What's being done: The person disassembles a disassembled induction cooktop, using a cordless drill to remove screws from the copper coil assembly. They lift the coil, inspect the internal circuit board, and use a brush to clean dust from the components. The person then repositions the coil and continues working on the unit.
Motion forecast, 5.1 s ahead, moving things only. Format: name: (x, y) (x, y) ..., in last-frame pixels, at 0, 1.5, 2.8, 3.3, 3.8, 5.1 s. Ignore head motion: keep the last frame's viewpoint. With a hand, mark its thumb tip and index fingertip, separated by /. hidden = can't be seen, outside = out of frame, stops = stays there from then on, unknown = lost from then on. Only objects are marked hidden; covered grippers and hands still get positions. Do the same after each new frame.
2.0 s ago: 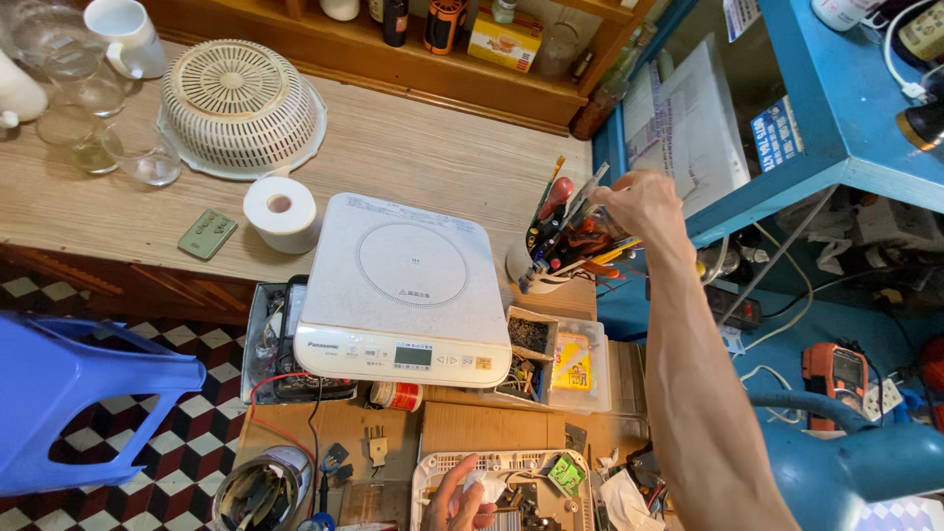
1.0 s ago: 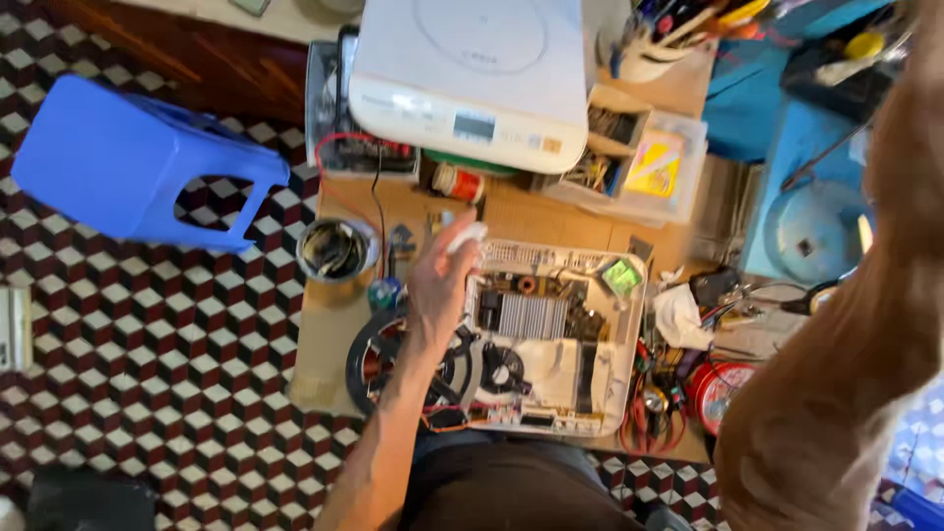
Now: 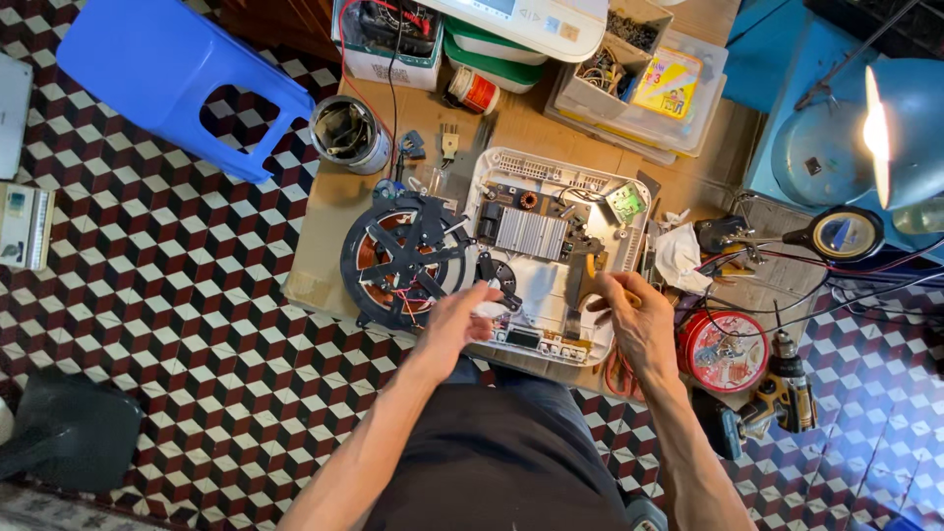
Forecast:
wide paintbrush with yellow handle: (588, 283) (592, 193) (510, 228) (519, 202) (516, 177) (562, 193)
small white tissue wad: (488, 298) (463, 268) (457, 270) (453, 265) (446, 266) (446, 231)
left hand: (482, 287)/(500, 298) (455, 246)/(469, 256) (446, 252)/(462, 258) (438, 259)/(455, 254) (432, 260)/(448, 254) (448, 231)/(445, 220)
right hand: (606, 279)/(599, 281) (590, 207)/(587, 206) (517, 228)/(515, 221) (517, 191)/(515, 199) (514, 191)/(515, 185) (577, 210)/(576, 202)

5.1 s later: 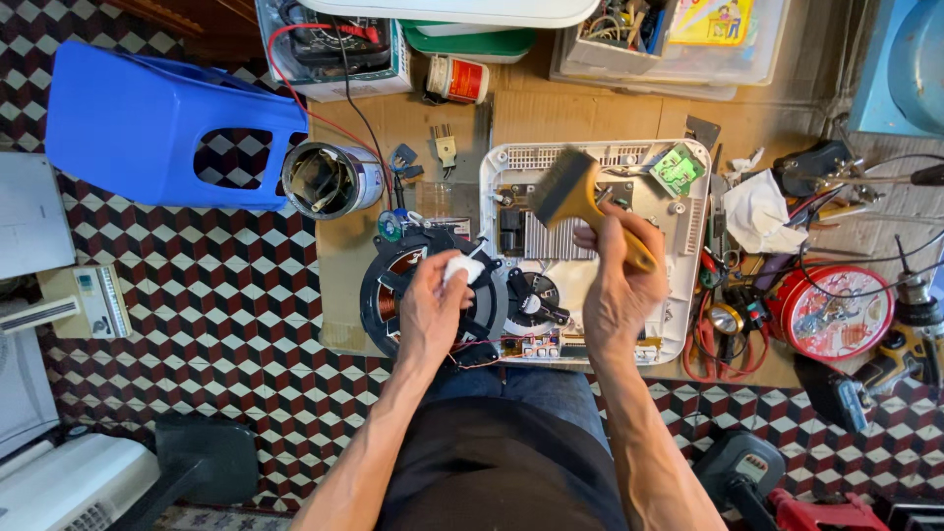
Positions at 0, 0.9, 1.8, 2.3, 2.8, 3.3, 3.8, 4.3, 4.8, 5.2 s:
wide paintbrush with yellow handle: (587, 207) (633, 294) (615, 385) (584, 401) (577, 419) (565, 425) (455, 317) (493, 156) stops
small white tissue wad: (462, 270) (654, 326) (654, 399) (626, 409) (621, 429) (610, 437) hidden hidden hidden hidden
purple-handled screwdriver: hidden hidden hidden (813, 227) (839, 241) (872, 259) (854, 350) (603, 274) (558, 232) (556, 230)
left hand: (463, 273)/(458, 255) (659, 295)/(659, 306) (638, 389)/(641, 369) (612, 404)/(613, 384) (603, 424)/(608, 400) (594, 426)/(593, 403) (489, 313)/(483, 307) (515, 186)/(497, 191) (526, 184)/(517, 191) (522, 180)/(515, 189)
right hand: (610, 226)/(608, 213) (684, 425)/(710, 398) (791, 246)/(827, 225) (805, 237)/(841, 220) (800, 238)/(833, 220) (854, 271)/(872, 255) (849, 365)/(861, 347) (620, 300)/(630, 273) (563, 244)/(571, 235) (559, 240)/(568, 233)

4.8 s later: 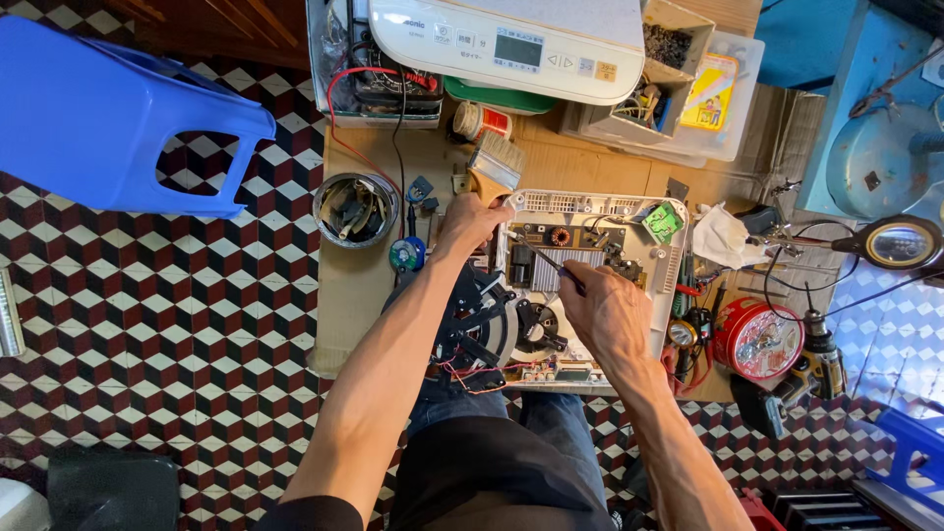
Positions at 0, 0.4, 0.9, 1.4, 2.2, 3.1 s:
wide paintbrush with yellow handle: (490, 180) (488, 184) (490, 185) (499, 187) (500, 189) (480, 197)
purple-handled screwdriver: (559, 268) (555, 266) (518, 245) (525, 248) (529, 248) (723, 352)
right hand: (566, 280)/(568, 271) (560, 276)/(564, 269) (545, 271)/(539, 259) (554, 260)/(561, 260) (545, 259)/(562, 271) (716, 370)/(713, 369)

